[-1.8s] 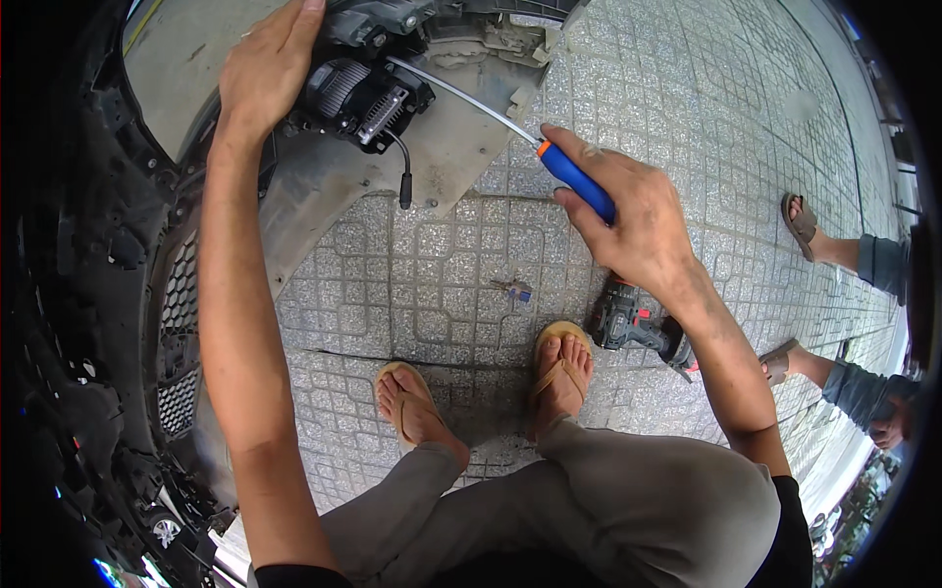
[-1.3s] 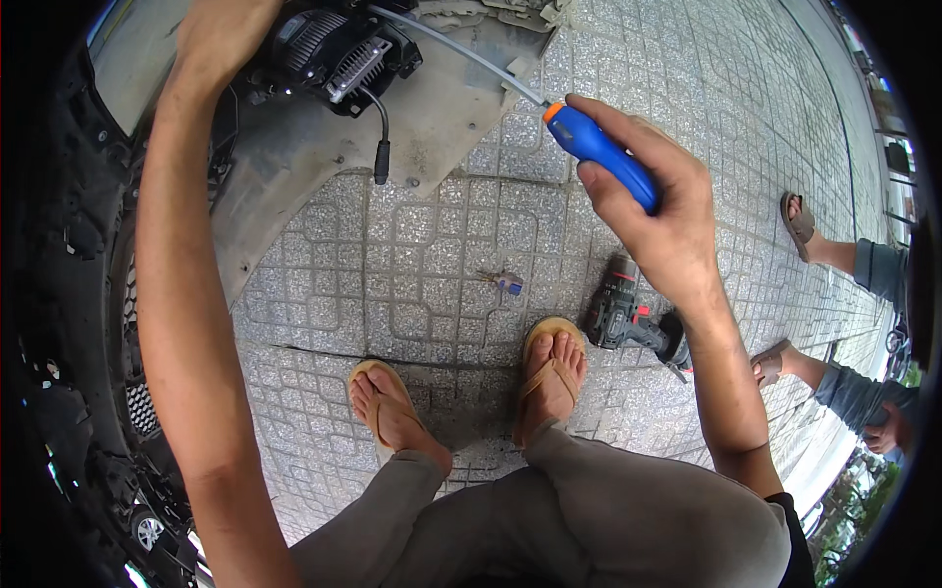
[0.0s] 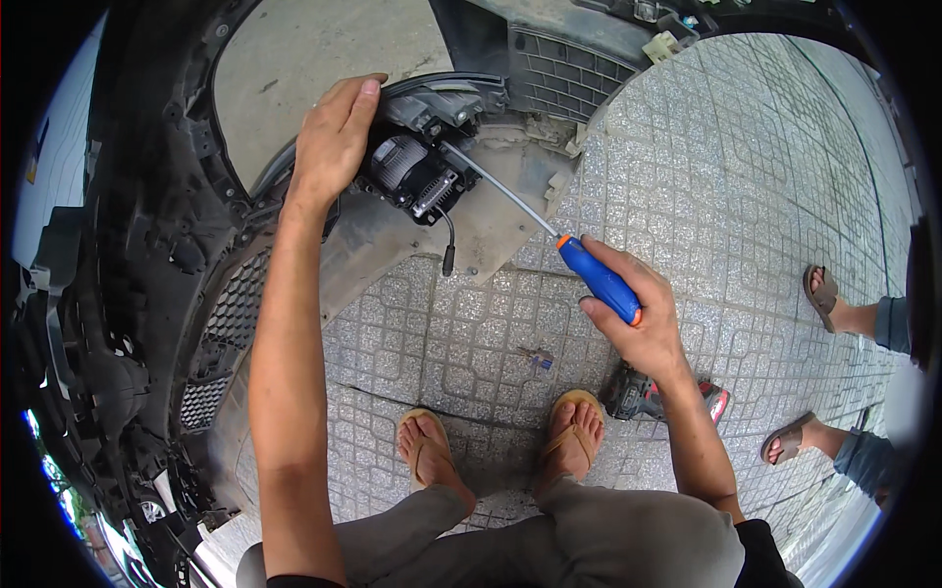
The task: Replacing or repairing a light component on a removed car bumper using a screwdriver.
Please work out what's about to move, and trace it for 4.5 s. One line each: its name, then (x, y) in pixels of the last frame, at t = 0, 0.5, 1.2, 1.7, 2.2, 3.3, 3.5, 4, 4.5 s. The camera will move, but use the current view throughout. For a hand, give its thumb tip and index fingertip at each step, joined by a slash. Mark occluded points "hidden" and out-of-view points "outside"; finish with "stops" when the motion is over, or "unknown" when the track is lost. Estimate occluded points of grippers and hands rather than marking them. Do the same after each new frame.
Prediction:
blue and orange screwdriver: (567, 244) (588, 243) (603, 346) (511, 284) (512, 280) (500, 291) (502, 291) (505, 291) (494, 291)
left hand: (370, 86)/(372, 80) (366, 184)/(378, 193) (376, 167)/(383, 184) (367, 181)/(378, 185) (369, 183)/(380, 185) (383, 188)/(382, 181) stops
right hand: (589, 294)/(595, 240) (610, 281)/(604, 258) (638, 376)/(634, 349) (548, 321)/(540, 316) (554, 305)/(539, 309) (550, 305)/(508, 329) (552, 303)/(509, 328) (553, 301)/(511, 325) (526, 326)/(527, 310)

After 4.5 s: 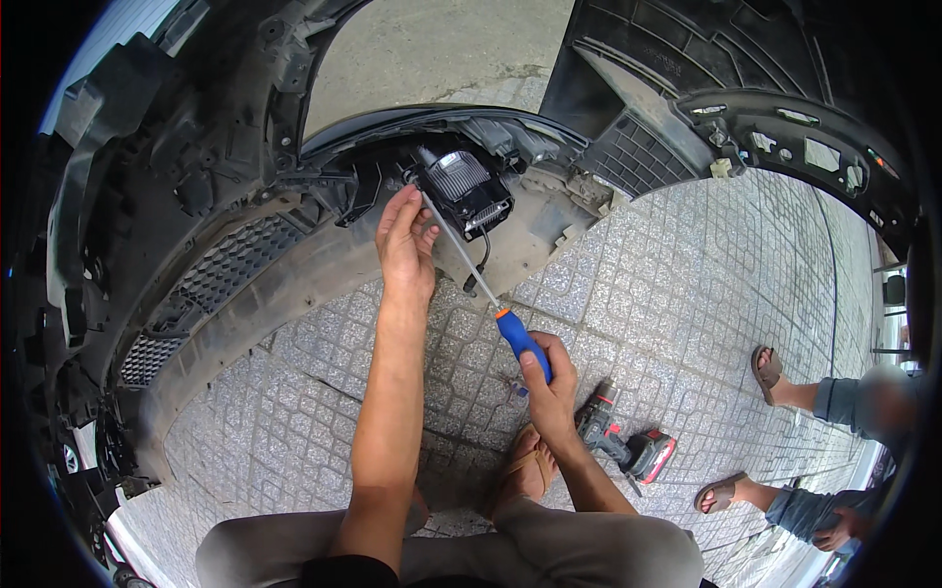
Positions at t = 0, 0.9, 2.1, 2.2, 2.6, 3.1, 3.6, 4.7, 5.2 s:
blue and orange screwdriver: (503, 316) (526, 308) (523, 312) (520, 307) (516, 315) (512, 317) (510, 323) stops
left hand: (414, 197)/(414, 187) (413, 179)/(414, 184) (415, 168)/(415, 181) (414, 165)/(415, 177) (410, 173)/(414, 185) (409, 173)/(409, 189) (411, 174)/(405, 190) (402, 172)/(406, 185) (415, 189)/(417, 193)
right hand: (530, 352)/(526, 339) (556, 349)/(579, 334) (539, 364)/(566, 343) (541, 365)/(567, 343) (529, 365)/(542, 355) (524, 363)/(544, 340) (519, 363)/(535, 342) (515, 358)/(538, 333) (512, 365)/(523, 351)

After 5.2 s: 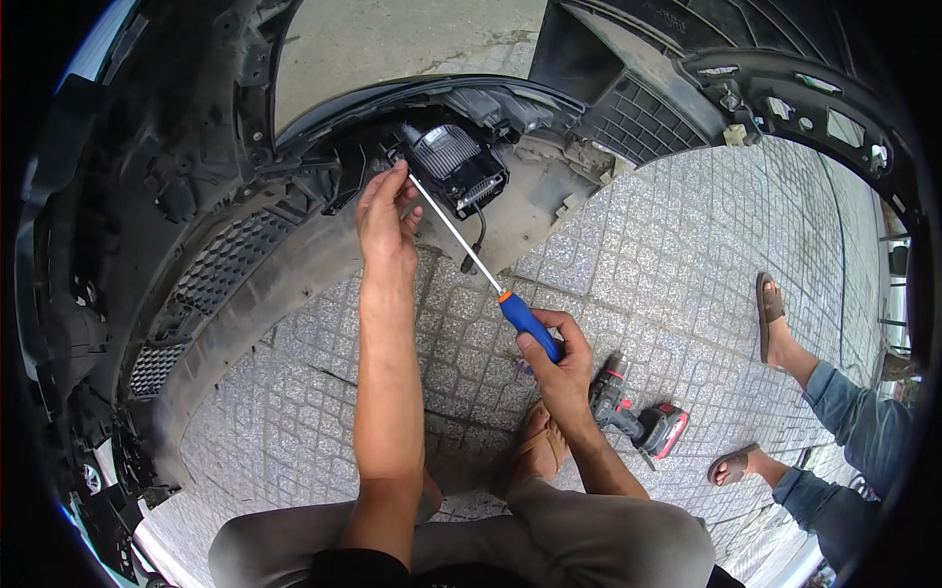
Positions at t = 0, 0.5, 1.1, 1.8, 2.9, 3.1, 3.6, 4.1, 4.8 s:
blue and orange screwdriver: (506, 298) (507, 305) (511, 292) (521, 288) (516, 286) (522, 286) (507, 299) (503, 299) (496, 299)
right hand: (517, 343)/(527, 327) (521, 337)/(530, 326) (530, 322)/(531, 312) (551, 307)/(537, 309) (543, 294)/(524, 312) (526, 322)/(545, 299) (515, 336)/(532, 313) (510, 335)/(532, 310) (505, 336)/(527, 312)

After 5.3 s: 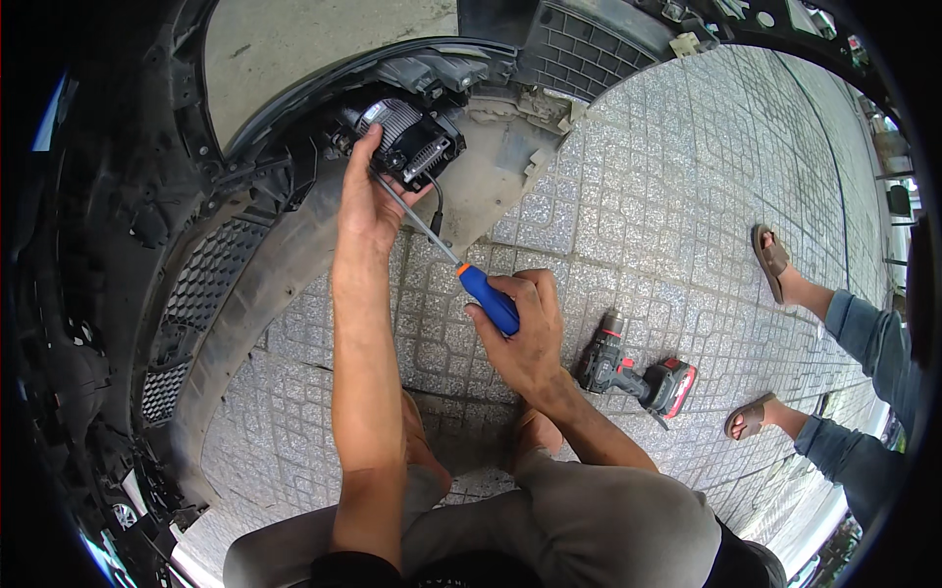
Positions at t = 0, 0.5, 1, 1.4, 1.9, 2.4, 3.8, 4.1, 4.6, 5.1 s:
blue and orange screwdriver: (465, 270) (466, 271) (470, 269) (468, 270) (467, 268) (474, 270) (500, 255) stops
left hand: (374, 129)/(403, 134) (378, 132)/(402, 133) (373, 131)/(403, 131) (368, 129)/(411, 141) (379, 132)/(410, 137) (387, 132)/(413, 137) (389, 131)/(423, 134) (388, 130)/(419, 133) (383, 128)/(422, 136) (372, 161)/(380, 156)
right hand: (479, 308)/(497, 282) (480, 307)/(500, 280) (482, 306)/(501, 278) (481, 305)/(499, 279) (480, 304)/(500, 276) (487, 293)/(502, 283) (509, 278)/(519, 273) (504, 275)/(519, 254) (505, 271)/(519, 259) (509, 261)/(499, 282)

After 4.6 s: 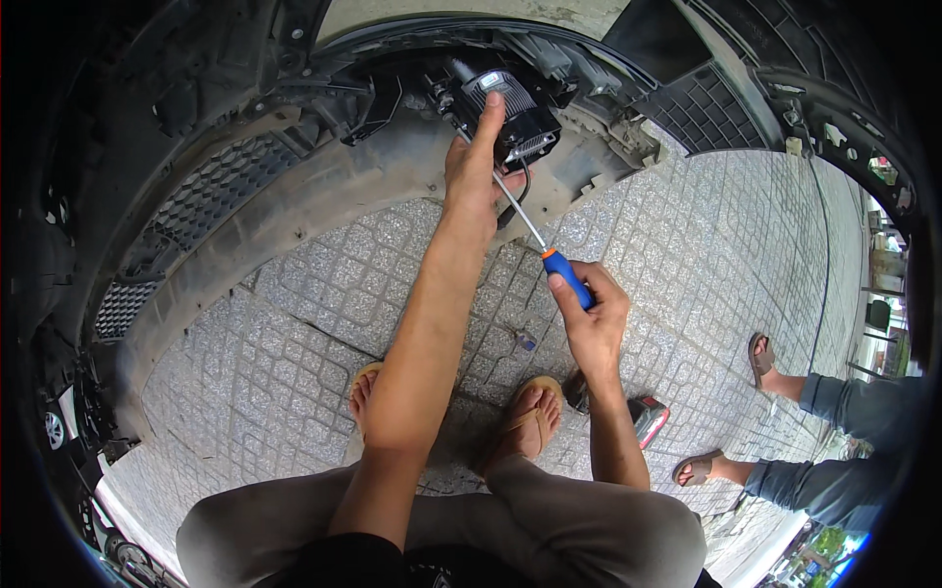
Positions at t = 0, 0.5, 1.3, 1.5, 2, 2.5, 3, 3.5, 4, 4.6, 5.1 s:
blue and orange screwdriver: (551, 256) (544, 261) (548, 258) (551, 254) (552, 253) (548, 257) (535, 258) (530, 264) (534, 266) (537, 264) (554, 263)
left hand: (491, 101)/(510, 122) (451, 127)/(456, 126) (469, 109)/(491, 113) (473, 110)/(489, 113) (478, 110)/(489, 117) (456, 118)/(450, 120) (411, 111)/(455, 17) (422, 115)/(453, 19) (423, 114)/(457, 22) (424, 113)/(460, 28) (436, 113)/(473, 26)
right hand: (555, 279)/(569, 271) (561, 271)/(539, 287) (560, 269)/(542, 282) (561, 267)/(545, 278) (564, 261)/(546, 273) (555, 267)/(542, 283) (531, 287)/(547, 282) (537, 283)/(543, 283) (530, 286)/(545, 295) (531, 283)/(551, 288) (541, 279)/(564, 275)

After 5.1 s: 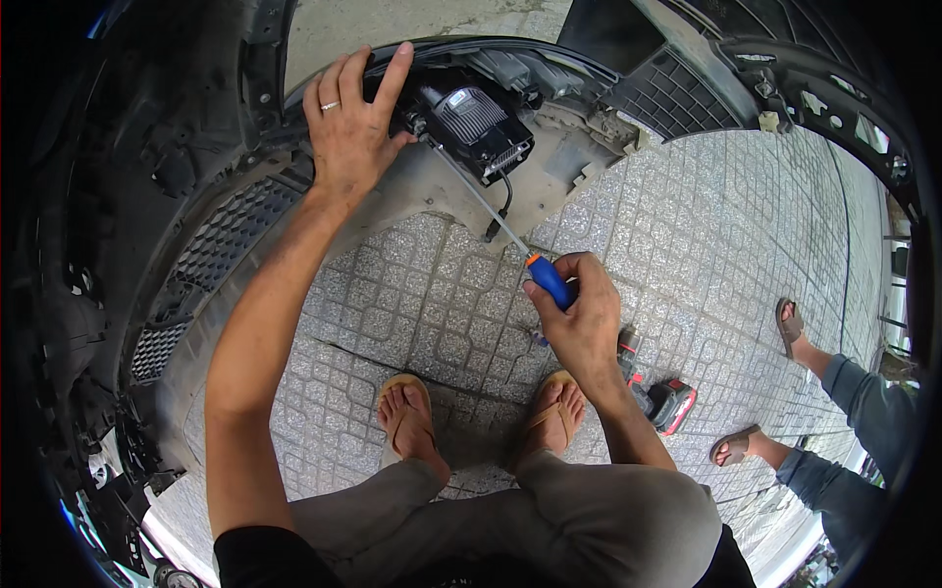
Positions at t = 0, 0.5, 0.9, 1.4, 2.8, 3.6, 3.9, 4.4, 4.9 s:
blue and orange screwdriver: (536, 262) (523, 264) (523, 263) (515, 264) (514, 265) (510, 269) (522, 257) (519, 258) (529, 254)
right hand: (524, 280)/(549, 272) (523, 282)/(542, 273) (525, 281)/(532, 273) (515, 287)/(528, 273) (526, 277)/(516, 277) (547, 275)/(503, 279) (546, 280)/(525, 262) (524, 288)/(533, 260) (540, 271)/(540, 261)

